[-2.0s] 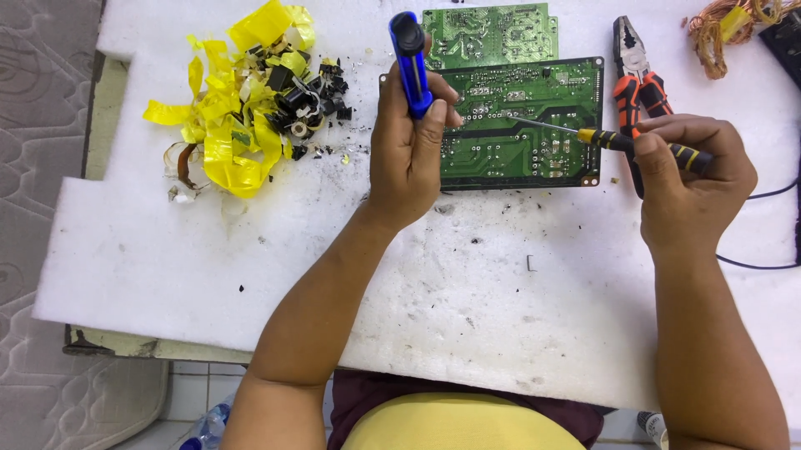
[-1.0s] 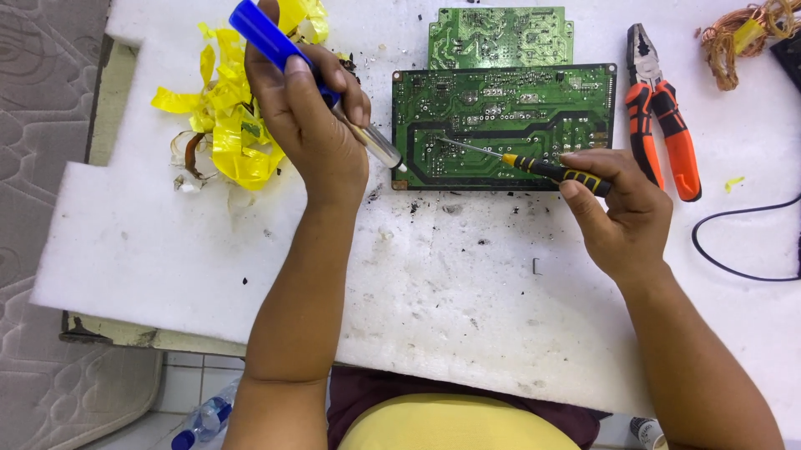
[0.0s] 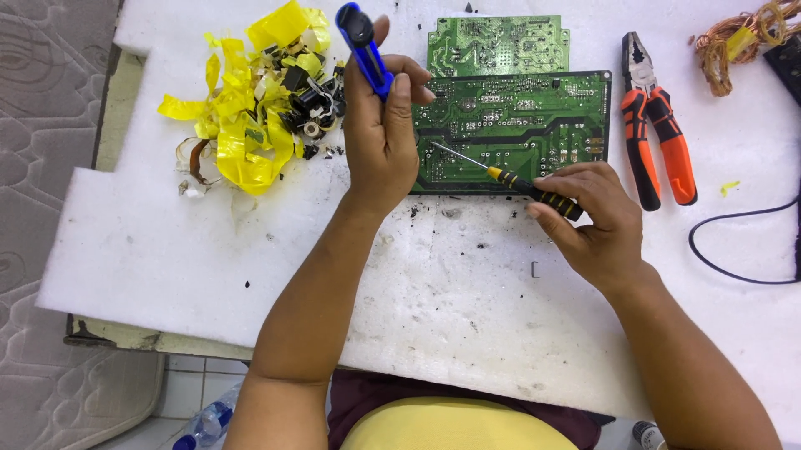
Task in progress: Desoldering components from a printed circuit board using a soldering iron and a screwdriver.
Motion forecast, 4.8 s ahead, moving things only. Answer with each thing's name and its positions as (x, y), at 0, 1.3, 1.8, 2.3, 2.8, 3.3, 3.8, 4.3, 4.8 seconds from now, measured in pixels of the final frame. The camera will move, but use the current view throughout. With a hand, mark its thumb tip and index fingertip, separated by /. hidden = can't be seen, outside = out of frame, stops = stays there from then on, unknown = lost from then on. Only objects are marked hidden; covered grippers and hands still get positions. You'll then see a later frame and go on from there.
blue and silver desoldering pump: (378, 75) (378, 92) (366, 83) (381, 80) (382, 81) (312, 96) (338, 90) (374, 97) (400, 105)
black and yellow screwdriver: (507, 179) (549, 167) (568, 146) (568, 148) (555, 153) (592, 139) (702, 146) (691, 186) (666, 200)
large dark green circuit board: (499, 134) (499, 134) (499, 134) (499, 134) (499, 134) (499, 134) (499, 134) (487, 150) (489, 149)
left hand: (398, 79)/(388, 33) (389, 88)/(378, 49) (363, 72)/(358, 42) (386, 75)/(377, 40) (387, 78)/(382, 40) (254, 60)/(322, 76) (318, 71)/(339, 47) (381, 88)/(387, 63) (415, 105)/(408, 64)
right hand: (527, 209)/(539, 184) (593, 166)/(596, 162) (613, 151)/(613, 147) (611, 154)/(612, 149) (596, 163)/(601, 154) (639, 147)/(643, 144) (768, 130)/(764, 152) (775, 152)/(758, 174) (746, 178)/(731, 209)

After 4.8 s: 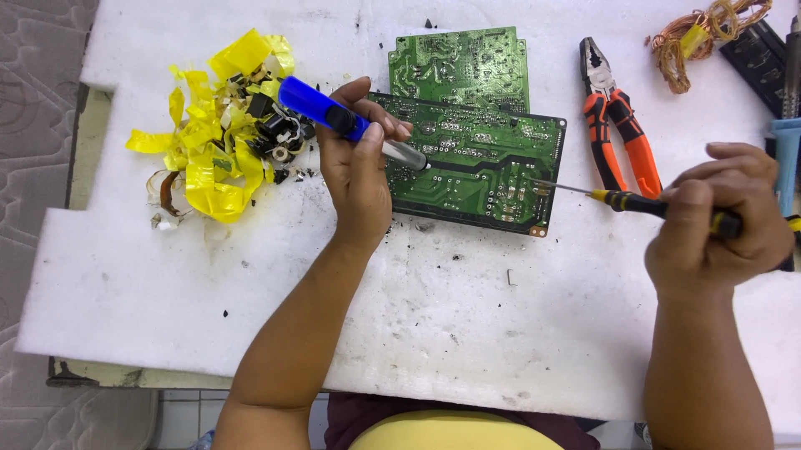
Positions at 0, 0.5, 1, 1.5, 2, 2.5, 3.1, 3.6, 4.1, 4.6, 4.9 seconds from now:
blue and silver desoldering pump: (359, 129) (387, 141) (407, 152) (449, 122) (447, 127) (441, 124) (403, 132) (442, 135) (479, 147) (411, 151) (408, 132)
black and yellow screwdriver: (630, 202) (608, 197) (588, 208) (588, 204) (590, 202) (590, 203) (592, 200) (607, 195) (596, 198) (595, 196) (570, 196)
left hand: (374, 127)/(363, 89) (404, 143)/(399, 102) (424, 153)/(422, 110) (471, 120)/(463, 75) (467, 123)/(461, 83) (461, 124)/(475, 95) (396, 110)/(409, 70) (439, 126)/(451, 94) (499, 149)/(497, 106) (355, 113)/(430, 164) (402, 108)/(419, 66)
right hand: (702, 178)/(692, 208) (653, 175)/(664, 201) (626, 189)/(640, 213) (629, 184)/(640, 206) (634, 179)/(644, 201) (630, 181)/(643, 201) (639, 173)/(648, 198) (662, 165)/(659, 188) (643, 171)/(650, 193) (646, 167)/(651, 184) (609, 175)/(624, 187)

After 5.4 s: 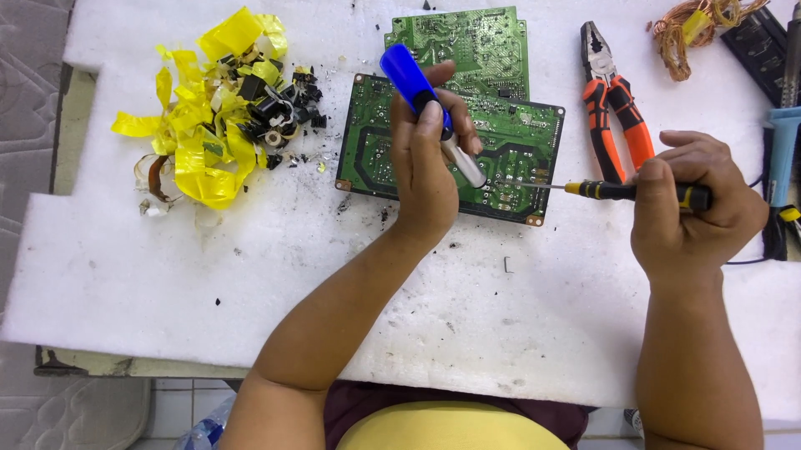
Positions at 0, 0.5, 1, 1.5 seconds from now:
blue and silver desoldering pump: (438, 119) (473, 122) (416, 128) (402, 115)
left hand: (435, 108)/(450, 76) (499, 127)/(497, 89) (358, 93)/(435, 138) (394, 87)/(407, 44)
right hand: (655, 160)/(655, 177) (647, 159)/(650, 179) (654, 168)/(651, 190) (642, 169)/(643, 195)

